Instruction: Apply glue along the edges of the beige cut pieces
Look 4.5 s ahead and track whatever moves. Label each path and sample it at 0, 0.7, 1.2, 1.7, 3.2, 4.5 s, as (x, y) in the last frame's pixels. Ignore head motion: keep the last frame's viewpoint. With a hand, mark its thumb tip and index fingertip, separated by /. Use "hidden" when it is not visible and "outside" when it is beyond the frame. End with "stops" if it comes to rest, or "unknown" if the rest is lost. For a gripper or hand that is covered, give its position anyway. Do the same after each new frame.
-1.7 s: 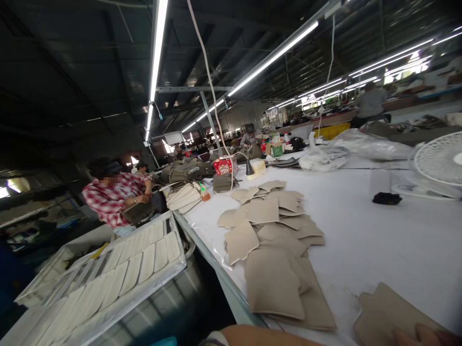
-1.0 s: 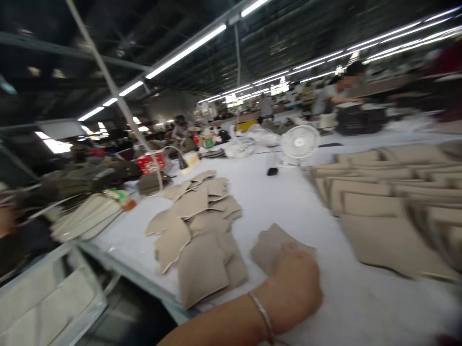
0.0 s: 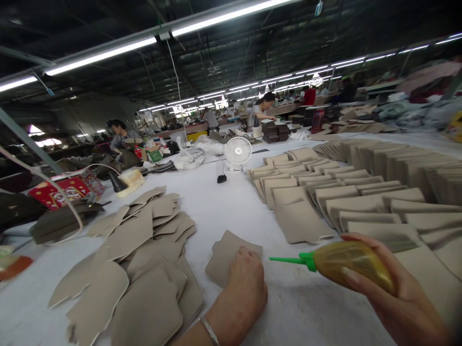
amber glue bottle with green nozzle: (348, 265) (303, 254) (303, 257) (307, 253) (306, 295) (310, 254)
left hand: (255, 281)/(254, 267) (248, 263)/(262, 261) (249, 265)/(259, 263) (250, 267)/(260, 261) (251, 264)/(258, 250) (251, 262)/(261, 250)
right hand: (344, 262)/(345, 240) (295, 259)/(295, 237) (295, 259)/(295, 239) (301, 253)/(304, 234) (302, 292)/(303, 266) (302, 260)/(306, 240)

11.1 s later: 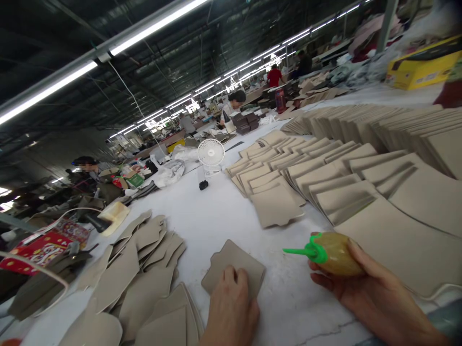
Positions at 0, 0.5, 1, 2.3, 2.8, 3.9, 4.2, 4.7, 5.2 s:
amber glue bottle with green nozzle: (335, 255) (320, 258) (278, 246) (278, 252) (282, 243) (286, 275) (288, 283) (292, 266) (292, 287)
beige cut piece: (233, 274) (223, 274) (221, 275) (221, 277) (221, 276) (223, 280) stops
left hand: (246, 301)/(246, 282) (235, 266)/(247, 254) (237, 268)/(246, 265) (239, 271)/(247, 255) stops
right hand: (344, 243)/(327, 238) (317, 258)/(313, 232) (272, 255)/(269, 226) (272, 259)/(266, 235) (277, 251)/(273, 229) (280, 275)/(277, 246) (282, 284)/(279, 254) (285, 280)/(283, 251) (286, 288)/(283, 257)

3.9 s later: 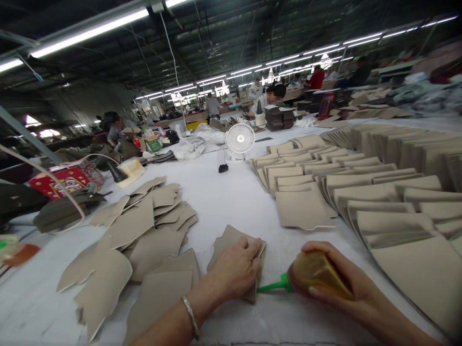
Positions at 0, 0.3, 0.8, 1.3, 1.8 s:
amber glue bottle with green nozzle: (316, 277) (317, 285) (323, 270) (318, 290) (320, 279)
right hand: (311, 274)/(309, 247) (311, 283)/(309, 254) (313, 280)/(314, 253) (314, 288)/(312, 259) (312, 279)/(311, 252)

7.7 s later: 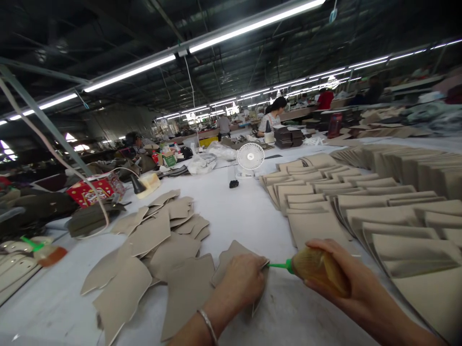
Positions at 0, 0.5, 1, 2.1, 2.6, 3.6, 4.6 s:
amber glue bottle with green nozzle: (318, 270) (316, 271) (318, 275) (320, 287) (319, 314) (321, 314) (319, 267)
left hand: (257, 275)/(267, 276) (259, 277)/(265, 275) (260, 275)/(266, 274) (260, 273)/(268, 266) (260, 272)/(267, 259) stops
right hand: (309, 273)/(308, 247) (307, 275)/(306, 252) (309, 273)/(310, 251) (312, 290)/(312, 264) (313, 311)/(312, 279) (315, 315)/(312, 282) (313, 270)/(317, 250)

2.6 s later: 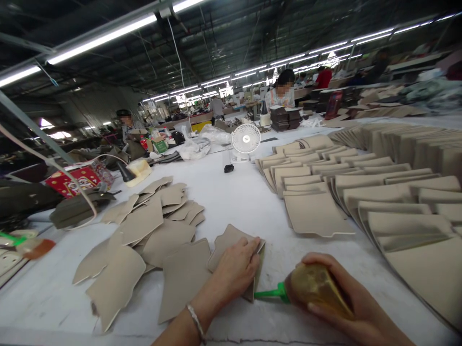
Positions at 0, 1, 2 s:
amber glue bottle with green nozzle: (316, 290) (318, 290) (317, 245)
right hand: (311, 287)/(309, 257) (313, 291)/(310, 260) (311, 248)/(314, 229)

